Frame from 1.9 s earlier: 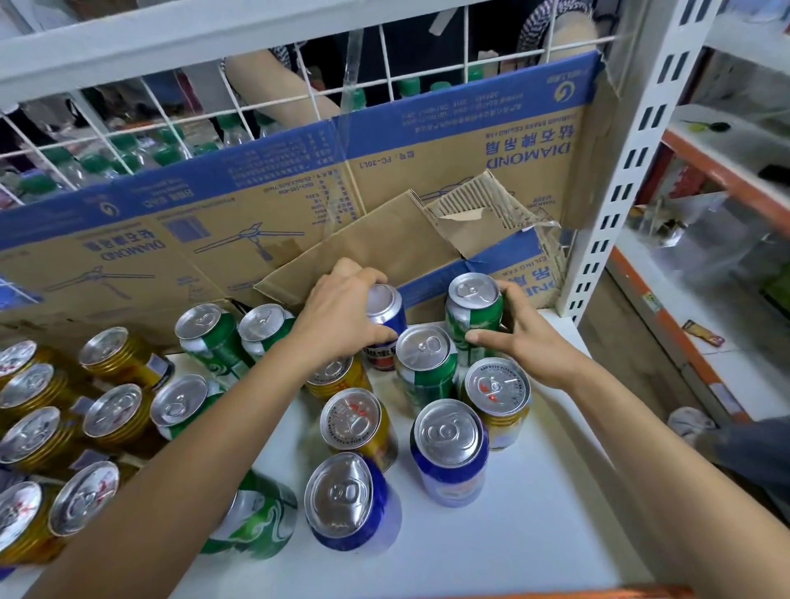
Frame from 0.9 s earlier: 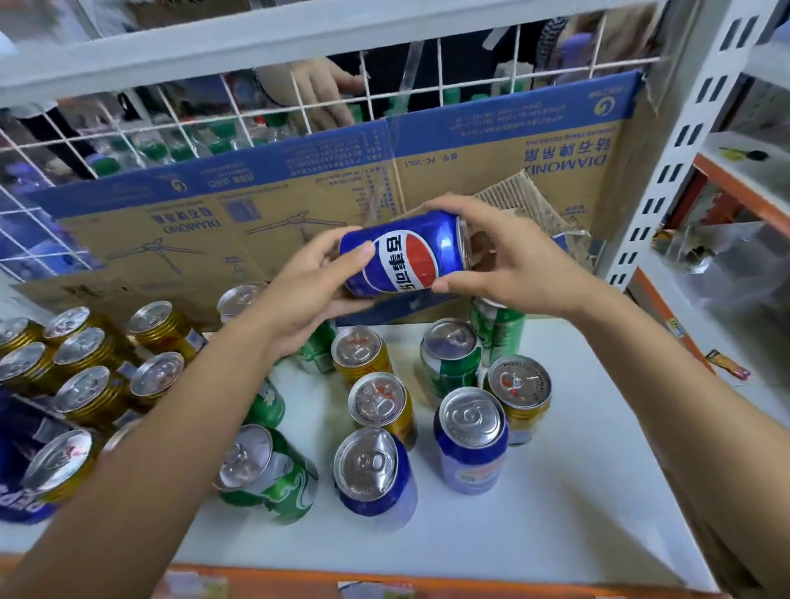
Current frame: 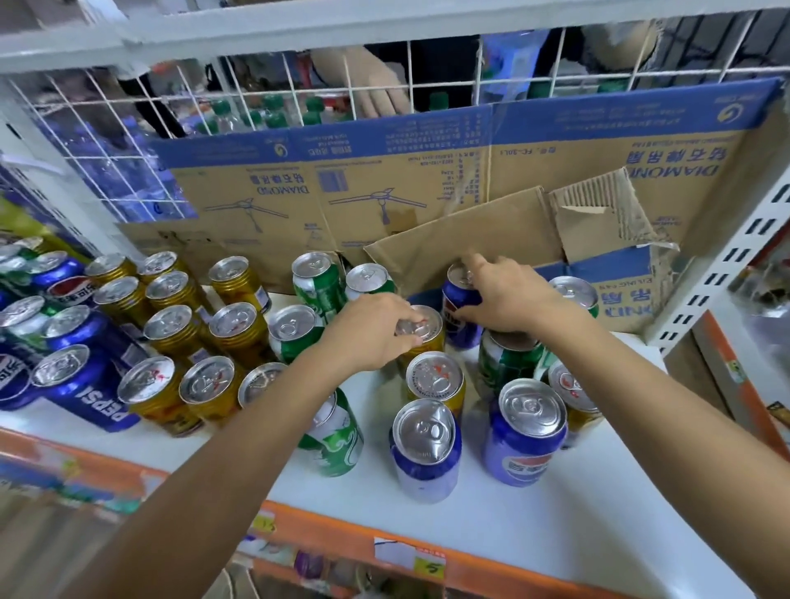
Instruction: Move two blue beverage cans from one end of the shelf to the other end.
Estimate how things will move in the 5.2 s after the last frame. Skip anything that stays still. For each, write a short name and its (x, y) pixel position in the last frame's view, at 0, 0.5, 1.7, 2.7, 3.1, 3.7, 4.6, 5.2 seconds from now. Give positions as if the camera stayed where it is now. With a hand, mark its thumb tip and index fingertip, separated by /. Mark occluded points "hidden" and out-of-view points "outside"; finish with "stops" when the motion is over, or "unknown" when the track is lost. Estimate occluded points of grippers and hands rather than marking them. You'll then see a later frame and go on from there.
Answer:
blue Pepsi can: (426, 450) (426, 450) (401, 484) outside outside outside outside outside
blue Pepsi can: (525, 431) (525, 431) (499, 474) outside outside outside outside outside
left hand: (420, 335)/(422, 311) (487, 357)/(482, 332) (430, 538)/(382, 453) outside outside outside outside outside
right hand: (453, 312)/(465, 265) (509, 350)/(501, 298) (445, 577)/(460, 473) outside outside outside outside outside

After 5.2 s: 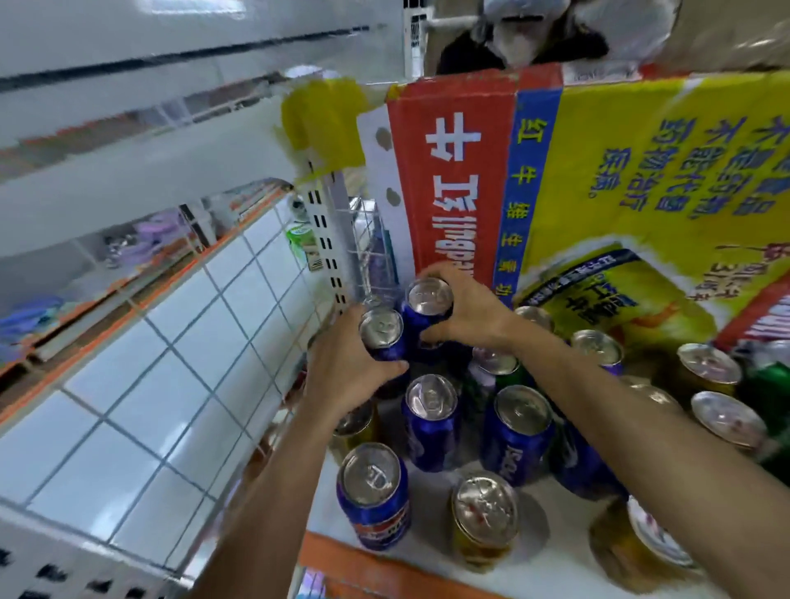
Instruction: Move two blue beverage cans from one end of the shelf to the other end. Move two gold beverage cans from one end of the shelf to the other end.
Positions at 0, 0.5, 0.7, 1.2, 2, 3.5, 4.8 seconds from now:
blue Pepsi can: (384, 340) (390, 364) (381, 372) (381, 372) (381, 372) hidden hidden
blue Pepsi can: (427, 315) (425, 339) (426, 342) (426, 342) (426, 342) hidden hidden
left hand: (412, 362)/(380, 310) (394, 379)/(384, 328) (366, 373)/(359, 339) (360, 450)/(355, 390) (376, 439)/(355, 395) unknown
right hand: (418, 339)/(417, 282) (424, 358)/(423, 308) (462, 333)/(463, 297) (539, 352)/(531, 307) (459, 555)/(428, 449) unknown

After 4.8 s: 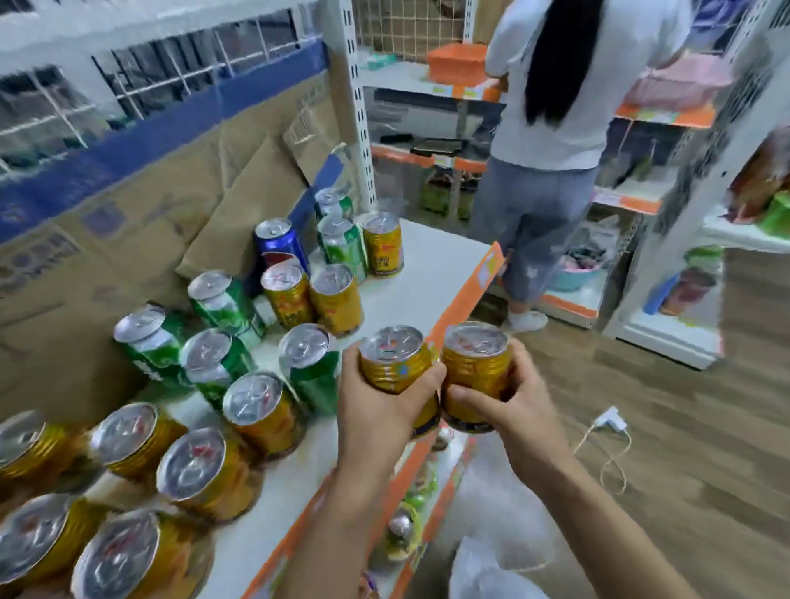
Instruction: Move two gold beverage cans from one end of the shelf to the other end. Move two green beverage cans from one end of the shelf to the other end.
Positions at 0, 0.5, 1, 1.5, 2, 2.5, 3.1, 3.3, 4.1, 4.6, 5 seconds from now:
gold Red Bull can: (399, 374) (383, 297) (383, 295) (393, 302) (393, 302) (393, 302) hidden hidden hidden hidden hidden
gold Red Bull can: (475, 374) (402, 272) (395, 264) (398, 267) (398, 267) (398, 267) hidden hidden hidden hidden hidden
green Sprite can: (342, 247) (342, 247) (342, 247) (342, 247) (341, 237) (337, 210) (282, 353) outside hidden hidden hidden
green Sprite can: (333, 205) (333, 205) (333, 205) (333, 205) (334, 209) (346, 160) (319, 240) (273, 530) hidden hidden hidden
left hand: (449, 369)/(399, 341) (416, 298)/(370, 270) (415, 301)/(358, 273) (374, 236)/(331, 220) (366, 232)/(303, 220) (365, 201)/(306, 191) (297, 295)/(193, 317) outside unknown
right hand: (447, 400)/(468, 338) (408, 300)/(394, 251) (401, 285)/(392, 242) (370, 188)/(362, 168) (333, 225)/(325, 197) (338, 184)/(333, 141) (317, 271)/(249, 214) (292, 594)/(117, 568) unknown

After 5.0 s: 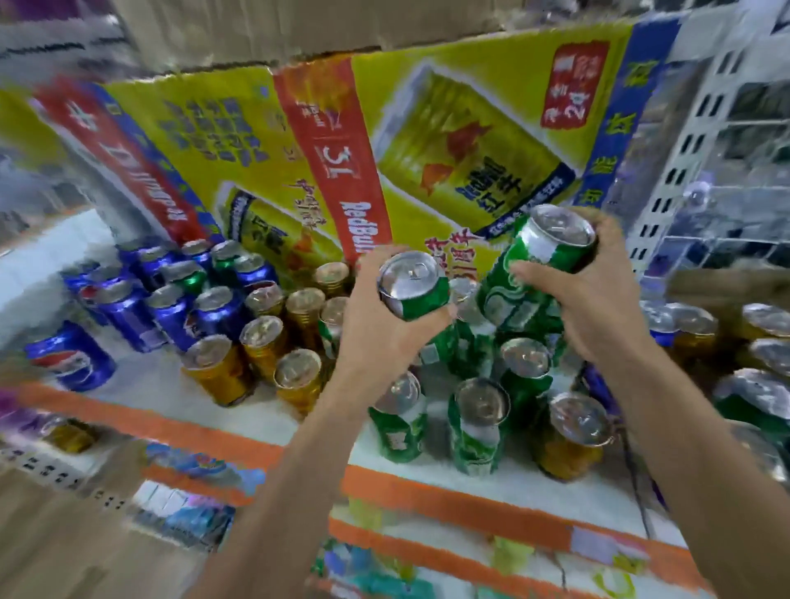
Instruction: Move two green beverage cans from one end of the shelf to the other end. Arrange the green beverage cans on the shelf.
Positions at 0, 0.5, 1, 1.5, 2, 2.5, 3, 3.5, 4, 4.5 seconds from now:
green Sprite can: (416, 303) (459, 357) (458, 366) (450, 366) stops
green Sprite can: (537, 266) (546, 287) (574, 292) (569, 321) hidden hidden hidden hidden hidden hidden
green Sprite can: (186, 279) (186, 279) (186, 279) (186, 279) (186, 279) (186, 279) (186, 279) (190, 274) (194, 268) (188, 235)
green Sprite can: (230, 259) (230, 259) (230, 259) (230, 259) (230, 259) (230, 259) (230, 259) (230, 259) (220, 262) (209, 213)
left hand: (459, 309)/(415, 257) (481, 376)/(461, 316) (463, 383)/(478, 330) (485, 328)/(487, 297) (487, 300)/(478, 282) (412, 292)/(406, 268) (274, 310)/(265, 277) (217, 273)/(199, 253) (212, 283)/(189, 264) (204, 252)/(187, 214)
right hand: (501, 265)/(554, 216) (516, 280)/(559, 231) (547, 289)/(566, 234) (535, 319)/(558, 272) (528, 328)/(560, 311) (437, 297)/(456, 278) (301, 320)/(293, 278) (243, 268)/(250, 242) (236, 279)/(225, 245) (209, 243)/(218, 191)

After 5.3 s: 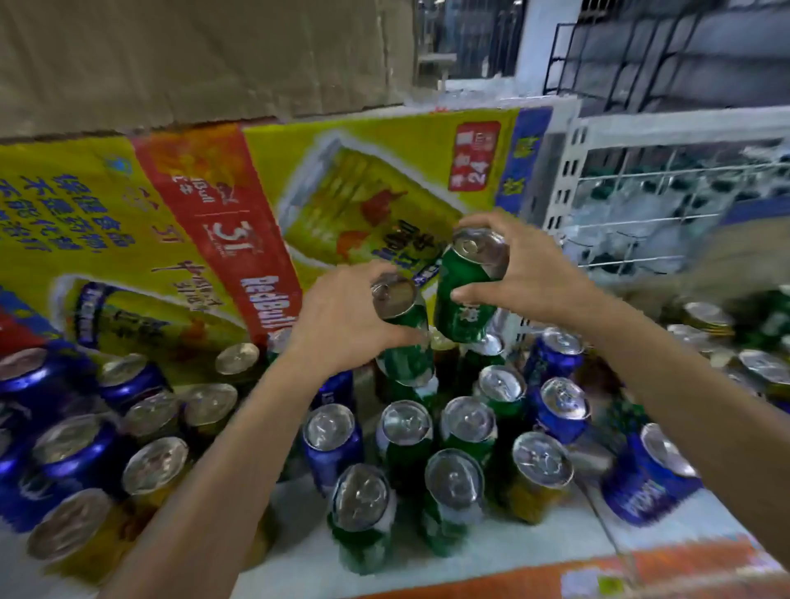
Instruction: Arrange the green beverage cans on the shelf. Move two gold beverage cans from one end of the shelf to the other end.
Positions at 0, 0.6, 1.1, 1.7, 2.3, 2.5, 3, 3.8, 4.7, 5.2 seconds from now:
green Sprite can: (401, 327) (477, 333) (481, 341) (478, 341) (477, 352) (464, 369) hidden hidden hidden hidden
green Sprite can: (470, 284) (536, 300) (512, 330) stops
gold Red Bull can: (154, 420) (154, 420) (154, 420) (154, 420) (154, 420) (154, 420) (154, 420) (154, 420) (175, 413) (180, 408)
left hand: (434, 333)/(403, 270) (505, 339)/(481, 280) (489, 357)/(507, 294) (489, 351)/(506, 285) (486, 372)/(500, 310) (473, 399)/(483, 341) (462, 367)/(458, 358) (329, 402)/(339, 388) (159, 420)/(153, 394) (169, 402)/(171, 380)
right hand: (443, 290)/(450, 220) (525, 309)/(537, 255) (505, 345)/(506, 299) (508, 388)/(491, 351) (511, 414)/(516, 361) (505, 417)/(506, 366) (464, 355)/(456, 336) (375, 398)/(384, 378) (211, 411)/(207, 381) (220, 425)/(210, 384)

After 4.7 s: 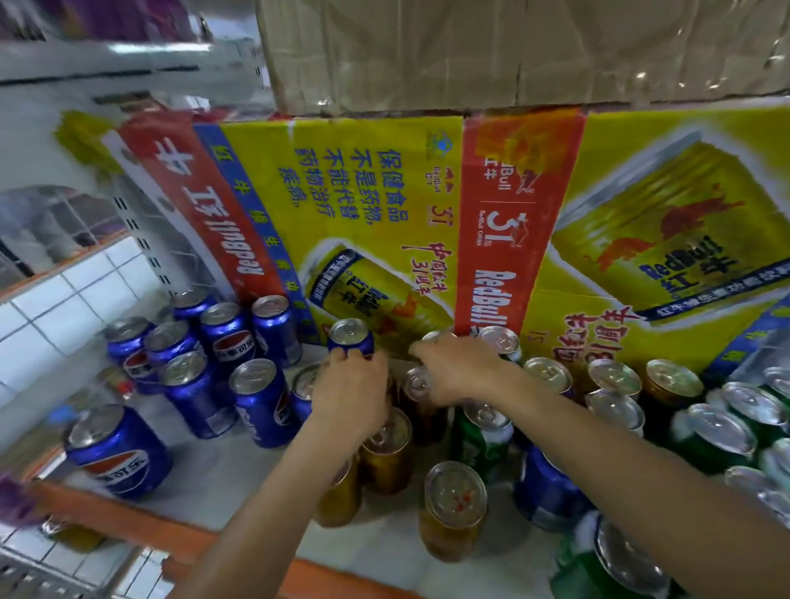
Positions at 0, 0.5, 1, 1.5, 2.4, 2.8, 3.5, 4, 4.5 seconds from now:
gold Red Bull can: (388, 384) (387, 379) (533, 328) outside hidden hidden outside outside outside
gold Red Bull can: (422, 400) (420, 393) (629, 351) outside hidden hidden outside outside outside
left hand: (379, 387)/(372, 361) (384, 372)/(381, 351) (575, 327)/(546, 250) outside unknown
right hand: (424, 392)/(417, 361) (428, 407)/(418, 364) (600, 371)/(613, 268) outside unknown

